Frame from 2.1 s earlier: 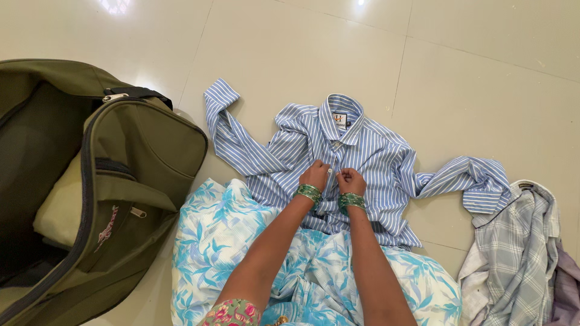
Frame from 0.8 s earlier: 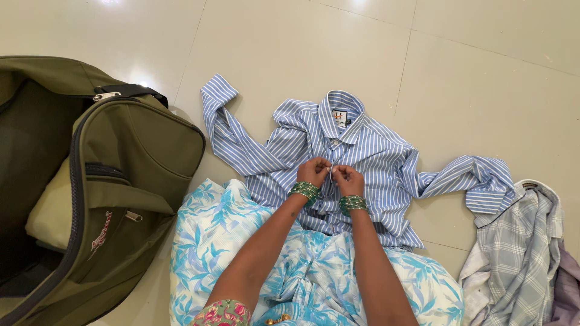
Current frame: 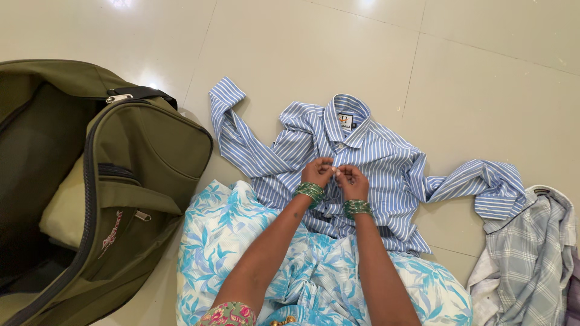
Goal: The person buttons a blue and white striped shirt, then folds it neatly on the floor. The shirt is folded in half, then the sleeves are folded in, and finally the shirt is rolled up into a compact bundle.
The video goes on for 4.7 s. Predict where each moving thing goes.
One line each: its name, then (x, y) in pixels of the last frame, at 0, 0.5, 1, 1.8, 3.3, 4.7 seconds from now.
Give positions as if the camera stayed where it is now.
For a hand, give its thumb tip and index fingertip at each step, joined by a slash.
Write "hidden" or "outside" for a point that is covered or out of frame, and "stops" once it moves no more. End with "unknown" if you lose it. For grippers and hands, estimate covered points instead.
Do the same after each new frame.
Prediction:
blue and white striped shirt: (338, 178) (338, 177) (336, 177) (347, 185) (353, 214) (352, 218)
left hand: (335, 169)/(331, 162) (333, 167)/(332, 161) (280, 140)/(276, 129) (343, 240)/(352, 222) (323, 243)/(319, 219) (325, 244)/(327, 240)
right hand: (338, 172)/(339, 170) (336, 171)/(340, 169) (356, 172)/(355, 168) (335, 192)/(336, 177) (341, 224)/(344, 212) (338, 229)/(336, 218)

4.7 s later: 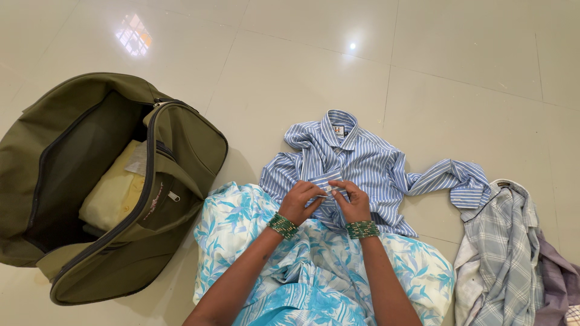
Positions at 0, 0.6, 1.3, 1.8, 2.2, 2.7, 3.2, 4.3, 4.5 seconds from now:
left hand: (322, 199)/(323, 194) (321, 196)/(321, 190) (322, 195)/(320, 189) (323, 195)/(322, 189) (321, 195)/(319, 191) (318, 191)/(319, 187) (319, 192)/(318, 194) (314, 185)/(310, 178) (304, 171)/(298, 160)
right hand: (333, 192)/(331, 183) (328, 195)/(328, 190) (331, 197)/(329, 191) (326, 197)/(327, 192) (327, 194)/(327, 190) (327, 193)/(326, 188) (327, 191)/(331, 175) (320, 192)/(320, 184) (326, 196)/(324, 182)

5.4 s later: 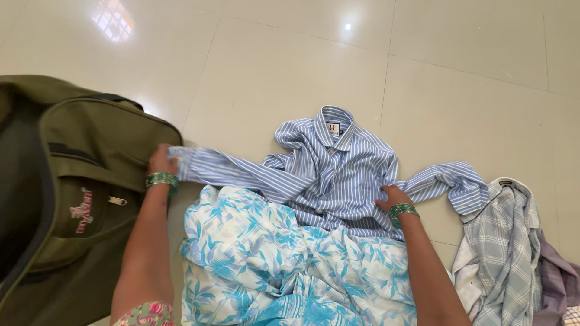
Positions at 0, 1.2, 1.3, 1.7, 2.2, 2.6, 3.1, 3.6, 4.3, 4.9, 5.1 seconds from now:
blue and white striped shirt: (335, 177) (304, 158) (302, 156) (298, 155) (294, 152) (285, 148) (284, 155) (285, 154) (287, 159) stops
left hand: (176, 158)/(170, 145) (257, 155)/(256, 133) (255, 146)/(252, 127) (336, 189)/(335, 170) (300, 188)/(304, 180) (293, 184)/(293, 172) (332, 208)/(328, 192) (339, 214)/(332, 204) (334, 200)/(331, 192) (345, 209)/(340, 201) (345, 208)/(341, 202)
right hand: (374, 203)/(381, 186) (364, 184)/(378, 161) (370, 182)/(386, 158) (348, 201)/(351, 188) (405, 200)/(411, 187) (394, 198)/(399, 195) (348, 200)/(348, 181) (358, 224)/(374, 205) (366, 218)/(366, 209) (355, 219)/(352, 212) (355, 219)/(352, 215)

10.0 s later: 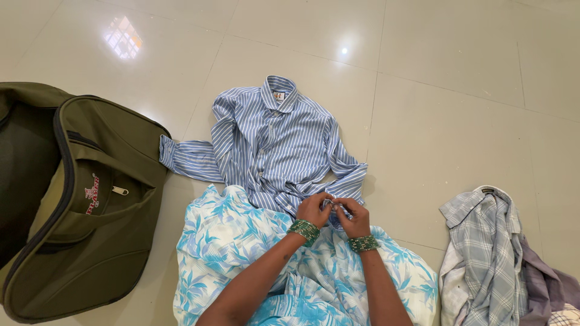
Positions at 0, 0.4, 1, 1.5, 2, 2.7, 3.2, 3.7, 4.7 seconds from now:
blue and white striped shirt: (275, 156) (277, 156) (278, 155) (277, 155) (278, 156) (307, 168) (311, 179) (311, 177) (321, 179)
left hand: (332, 204)/(332, 199) (325, 204)/(324, 200) (330, 199)/(327, 196) (333, 201)/(330, 200) (310, 195)/(306, 184) (313, 210)/(311, 193) (309, 180)/(304, 180) (285, 153)/(278, 143) (256, 123)/(254, 121)
right hand: (336, 207)/(335, 201) (330, 215)/(331, 203) (340, 204)/(337, 199) (337, 207)/(336, 198) (327, 233)/(322, 228) (370, 176)/(373, 159) (327, 214)/(322, 207) (306, 205)/(300, 187) (375, 149)/(379, 147)

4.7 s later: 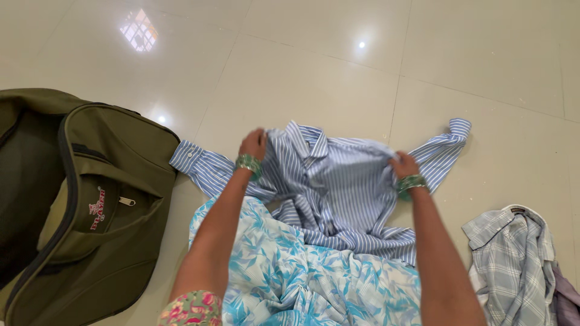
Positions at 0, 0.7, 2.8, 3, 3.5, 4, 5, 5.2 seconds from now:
blue and white striped shirt: (331, 190) (299, 133) (364, 138) (335, 158) (305, 158) (442, 105) (353, 135) (353, 135)
left hand: (265, 132)/(263, 130) outside outside/(200, 1) (169, 12)/(171, 20) (216, 43)/(214, 44) (293, 26)/(291, 20) (268, 162)/(244, 161) (281, 179)/(260, 169)
right hand: (388, 159)/(392, 156) (369, 153)/(359, 134) (551, 103)/(542, 105) (495, 134)/(487, 136) (422, 133)/(412, 136) (537, 134)/(532, 117) (331, 184)/(328, 176) (379, 202)/(378, 181)

